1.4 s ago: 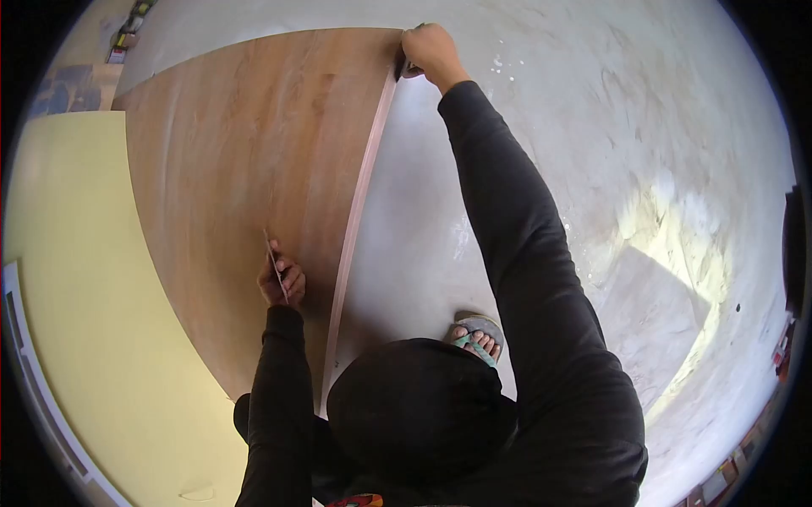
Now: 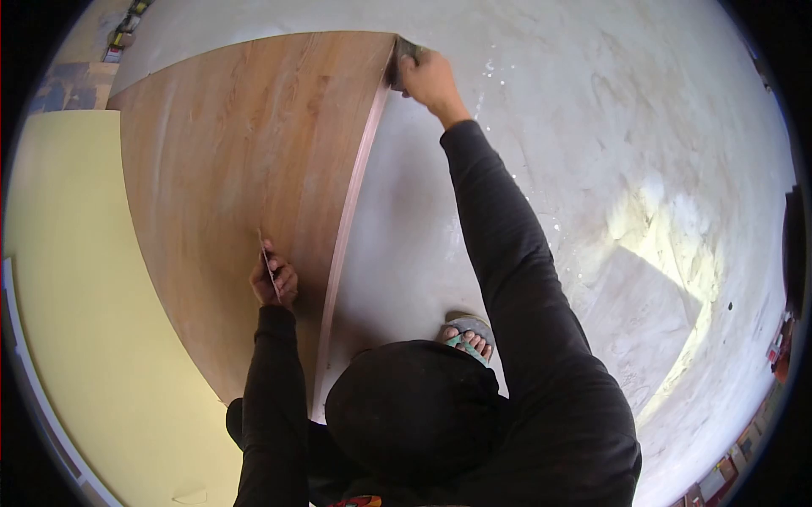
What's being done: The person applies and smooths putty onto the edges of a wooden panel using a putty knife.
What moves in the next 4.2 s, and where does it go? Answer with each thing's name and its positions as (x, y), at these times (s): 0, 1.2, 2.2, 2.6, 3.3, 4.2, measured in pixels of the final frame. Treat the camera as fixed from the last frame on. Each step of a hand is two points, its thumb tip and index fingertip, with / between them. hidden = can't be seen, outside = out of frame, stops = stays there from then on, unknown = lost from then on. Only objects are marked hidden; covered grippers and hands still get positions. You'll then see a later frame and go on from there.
metal putty scraper blade: (268, 264) (275, 259) (252, 192) (264, 253) (261, 256) (315, 197)
metal putty scraper blade: (401, 63) (407, 59) (404, 134) (413, 74) (397, 66) (348, 202)
left hand: (257, 257)/(265, 239) (250, 268)/(256, 247) (216, 205)/(223, 190) (253, 255)/(257, 238) (251, 253)/(256, 235) (304, 201)/(308, 184)
right hand: (405, 57)/(406, 67) (415, 78)/(406, 44) (411, 148)/(393, 118) (422, 62)/(414, 65) (404, 44)/(397, 53) (385, 226)/(346, 200)

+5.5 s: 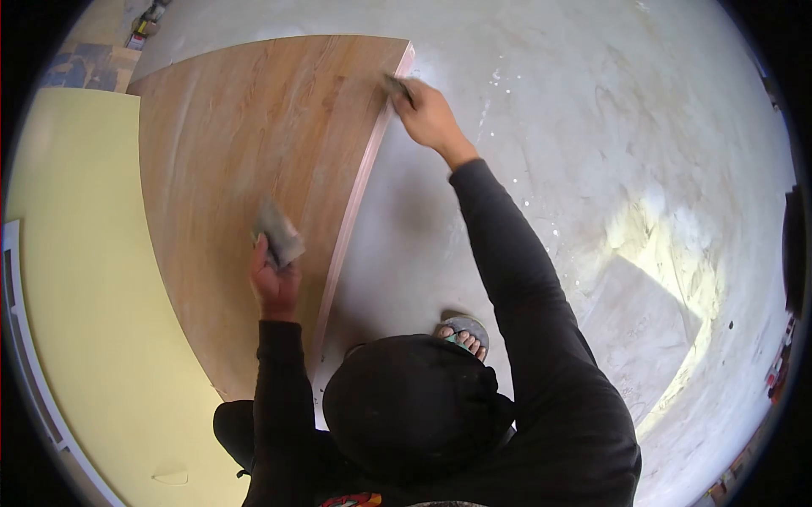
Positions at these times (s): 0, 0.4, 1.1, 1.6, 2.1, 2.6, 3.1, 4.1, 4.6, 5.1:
metal putty scraper blade: (277, 234) (304, 179) (311, 192) (289, 190) (289, 171) (270, 239) (269, 241) (269, 242) (268, 243) (325, 188)
metal putty scraper blade: (396, 87) (364, 150) (355, 206) (400, 224) (365, 201) (428, 59) (414, 63) (403, 66) (420, 62) (355, 186)
left hand: (256, 239)/(264, 222) (286, 183)/(282, 172) (297, 198)/(295, 177) (263, 200)/(262, 182) (266, 183)/(251, 168) (258, 238)/(263, 220) (259, 239)/(264, 221) (259, 239)/(265, 221) (258, 240)/(263, 223) (317, 193)/(323, 178)
right hand: (398, 94)/(393, 84) (404, 179)/(356, 159) (383, 236)/(339, 228) (426, 203)/(399, 197) (398, 229)/(348, 214) (433, 70)/(425, 49) (418, 73)/(412, 50) (412, 83)/(403, 53) (424, 76)/(413, 46) (404, 212)/(354, 192)

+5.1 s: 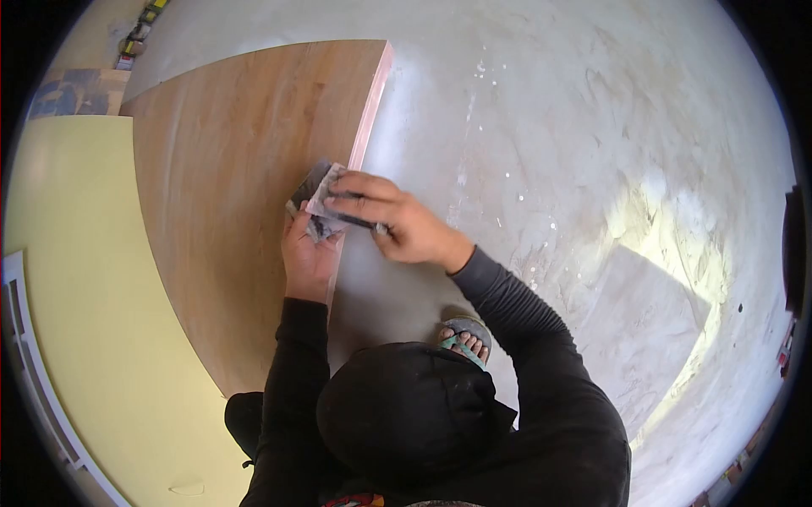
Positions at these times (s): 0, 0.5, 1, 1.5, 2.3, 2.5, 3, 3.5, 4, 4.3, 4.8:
metal putty scraper blade: (311, 198) (261, 248) (264, 276) (263, 277) (306, 213) (291, 204) (241, 231) (258, 292) (256, 306) stops
metal putty scraper blade: (335, 196) (411, 95) (397, 67) (388, 75) (349, 208) (367, 183) (378, 170) (352, 165) (367, 145) (387, 143) (373, 150)
left hand: (303, 204)/(308, 188) (246, 252)/(254, 237) (253, 278)/(257, 258) (254, 276)/(256, 258) (292, 215)/(284, 196) (261, 213)/(256, 196) (210, 244)/(213, 226) (249, 299)/(254, 286) stops
right hand: (388, 218)/(333, 203) (421, 81)/(412, 82) (385, 55)/(393, 56) (388, 70)/(386, 72) (378, 232)/(347, 214) (401, 207)/(362, 192) (399, 194)/(371, 163) (372, 189)/(353, 166) (386, 163)/(368, 136) (401, 160)/(386, 132) (389, 166)/(373, 140)

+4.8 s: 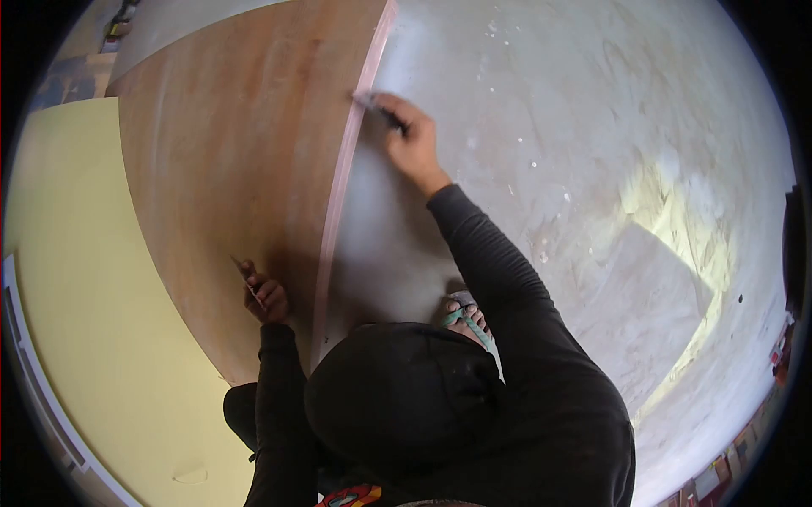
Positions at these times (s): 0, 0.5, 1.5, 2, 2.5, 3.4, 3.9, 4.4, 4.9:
metal putty scraper blade: (247, 283) (248, 284) (248, 284) (278, 246) (349, 268) (255, 351) (161, 442) (145, 375) (244, 211)
metal putty scraper blade: (377, 109) (375, 100) (395, 48) (371, 159) (381, 302) outside outside (156, 433) (215, 81)
left hand: (243, 282)/(243, 265) (243, 284)/(243, 265) (246, 285)/(244, 264) (254, 254)/(262, 232) (328, 268)/(329, 250) (221, 350)/(221, 314) (151, 437)/(141, 405) (142, 388)/(133, 350) (256, 219)/(250, 205)
right hand: (394, 126)/(377, 98) (392, 118)/(371, 94) (404, 62)/(392, 45) (414, 153)/(392, 121) (403, 336)/(389, 309) outside outside (203, 465)/(174, 446) (204, 66)/(215, 78)

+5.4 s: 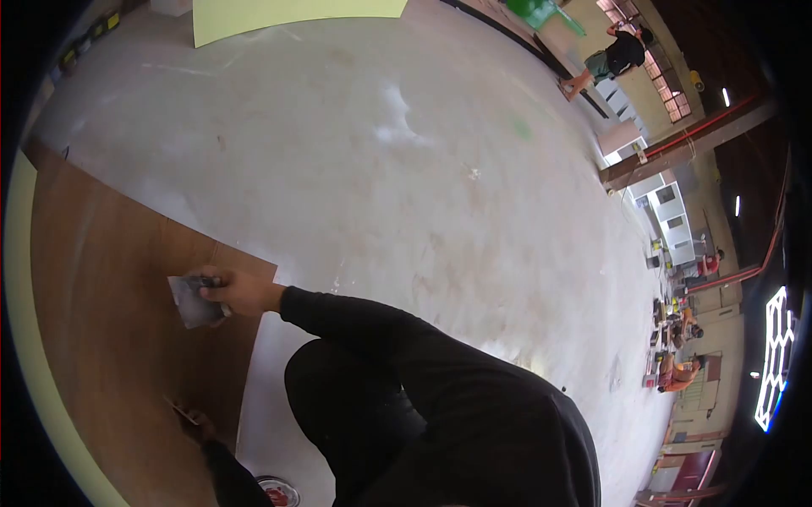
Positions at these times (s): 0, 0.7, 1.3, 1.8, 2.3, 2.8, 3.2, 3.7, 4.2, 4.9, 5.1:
metal putty scraper blade: (181, 411) (186, 392) (183, 387) (180, 387) stops
metal putty scraper blade: (195, 300) (343, 281) (331, 227) (304, 242) (325, 277) (351, 277) (353, 279) stops
left hand: (175, 415)/(170, 398) (175, 396)/(178, 385) (175, 388)/(178, 377) (173, 388)/(177, 379) (173, 390)/(177, 383) stops
right hand: (201, 288)/(185, 281) (362, 278)/(345, 258) (361, 225)/(335, 186) (328, 236)/(299, 210) (341, 270)/(313, 251) (371, 273)/(343, 252) (373, 273)/(345, 254) (374, 275)/(346, 258) stops

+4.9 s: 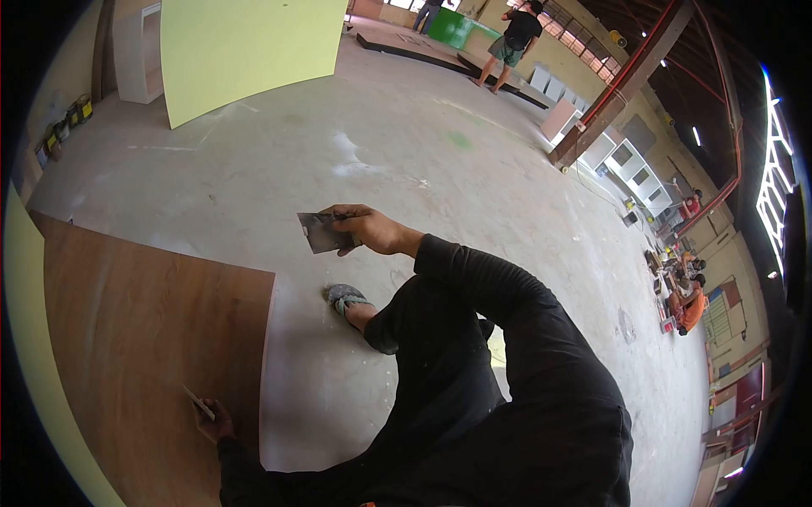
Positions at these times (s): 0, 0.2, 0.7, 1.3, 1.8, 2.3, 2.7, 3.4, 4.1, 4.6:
metal putty scraper blade: (199, 403) (199, 404) (199, 404) (198, 405) (201, 408) (197, 404) (197, 372) (185, 365) stops
metal putty scraper blade: (325, 232) (325, 233) (324, 234) (324, 235) (302, 227) (269, 228) (245, 248) (259, 264) (270, 263) (261, 253)
left hand: (193, 405)/(196, 399) (193, 406)/(196, 399) (193, 408)/(194, 400) (192, 408)/(193, 400) (194, 408)/(195, 400) (193, 389)/(178, 388) (189, 371)/(184, 362) (187, 365)/(180, 359) stops

